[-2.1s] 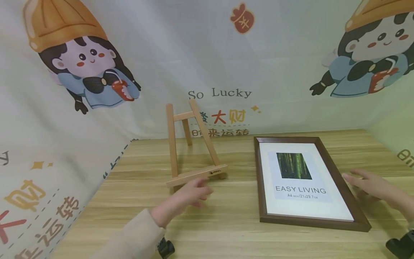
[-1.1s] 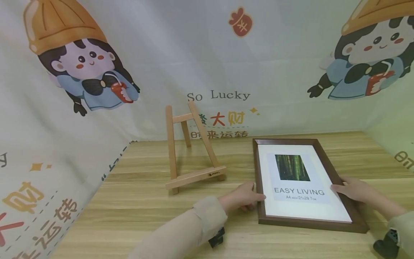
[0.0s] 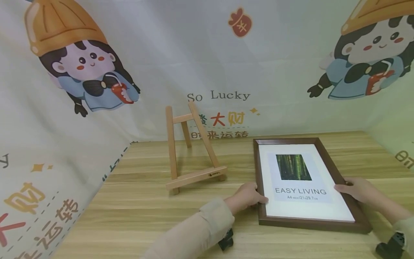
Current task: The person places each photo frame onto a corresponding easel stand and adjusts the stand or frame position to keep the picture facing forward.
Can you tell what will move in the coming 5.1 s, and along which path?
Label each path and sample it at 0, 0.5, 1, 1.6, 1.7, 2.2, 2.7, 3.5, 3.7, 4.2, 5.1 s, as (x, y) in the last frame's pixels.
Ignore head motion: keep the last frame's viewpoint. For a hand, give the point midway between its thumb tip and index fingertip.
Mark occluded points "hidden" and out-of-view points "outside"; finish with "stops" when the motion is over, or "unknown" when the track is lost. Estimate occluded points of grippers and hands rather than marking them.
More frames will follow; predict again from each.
brown photo frame with bamboo print: (300, 178) (302, 176) (294, 164) (280, 152) (277, 149) (265, 136) (252, 126) (234, 116) (230, 113) (215, 108) (199, 108)
left hand: (253, 190) (255, 192) (247, 181) (231, 175) (229, 174) (217, 167) (205, 160) (188, 155) (184, 153) (172, 149) (160, 148)
right hand: (322, 179) (327, 173) (323, 168) (312, 157) (309, 155) (300, 144) (290, 136) (273, 125) (269, 123) (256, 118) (239, 117)

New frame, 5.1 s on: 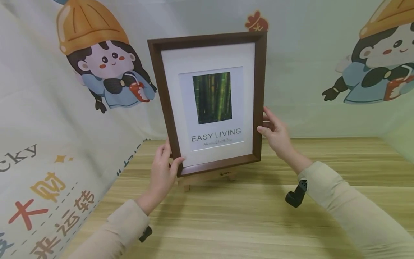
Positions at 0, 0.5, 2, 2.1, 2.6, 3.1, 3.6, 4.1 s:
brown photo frame with bamboo print: (213, 108) (210, 107) (203, 117) (203, 118) (201, 120) stops
left hand: (174, 145) (170, 145) (169, 150) stops
right hand: (253, 118) (249, 117) (240, 124) (239, 125) (237, 126) stops

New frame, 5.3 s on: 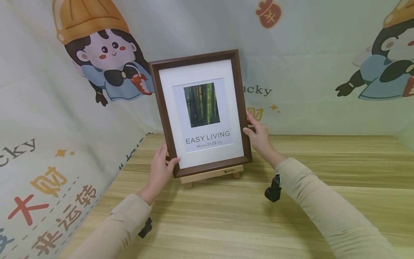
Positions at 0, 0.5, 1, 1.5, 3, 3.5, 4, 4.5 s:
left hand: (172, 147) (170, 147) (169, 147) (170, 159) (173, 163) (174, 163) (176, 162) (179, 161)
right hand: (238, 120) (237, 121) (236, 121) (238, 139) (235, 148) (238, 150) (240, 150) (244, 150)

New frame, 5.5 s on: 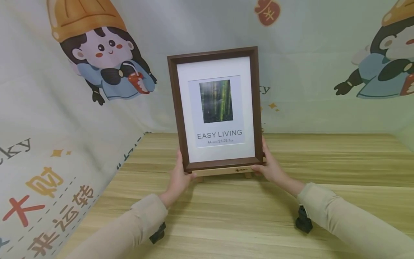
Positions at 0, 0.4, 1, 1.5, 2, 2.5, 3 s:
brown photo frame with bamboo print: (217, 112) (221, 111) (227, 111) (232, 110) (238, 110) (243, 110) (246, 110)
small wooden easel: (223, 171) (226, 171) (231, 171) (236, 170) (241, 170) (245, 171) (247, 171)
left hand: (184, 158) (187, 158) (192, 156) (197, 155) (201, 154) (204, 154) (207, 154)
right hand: (249, 149) (253, 150) (258, 149) (263, 150) (268, 150) (272, 151) (275, 152)

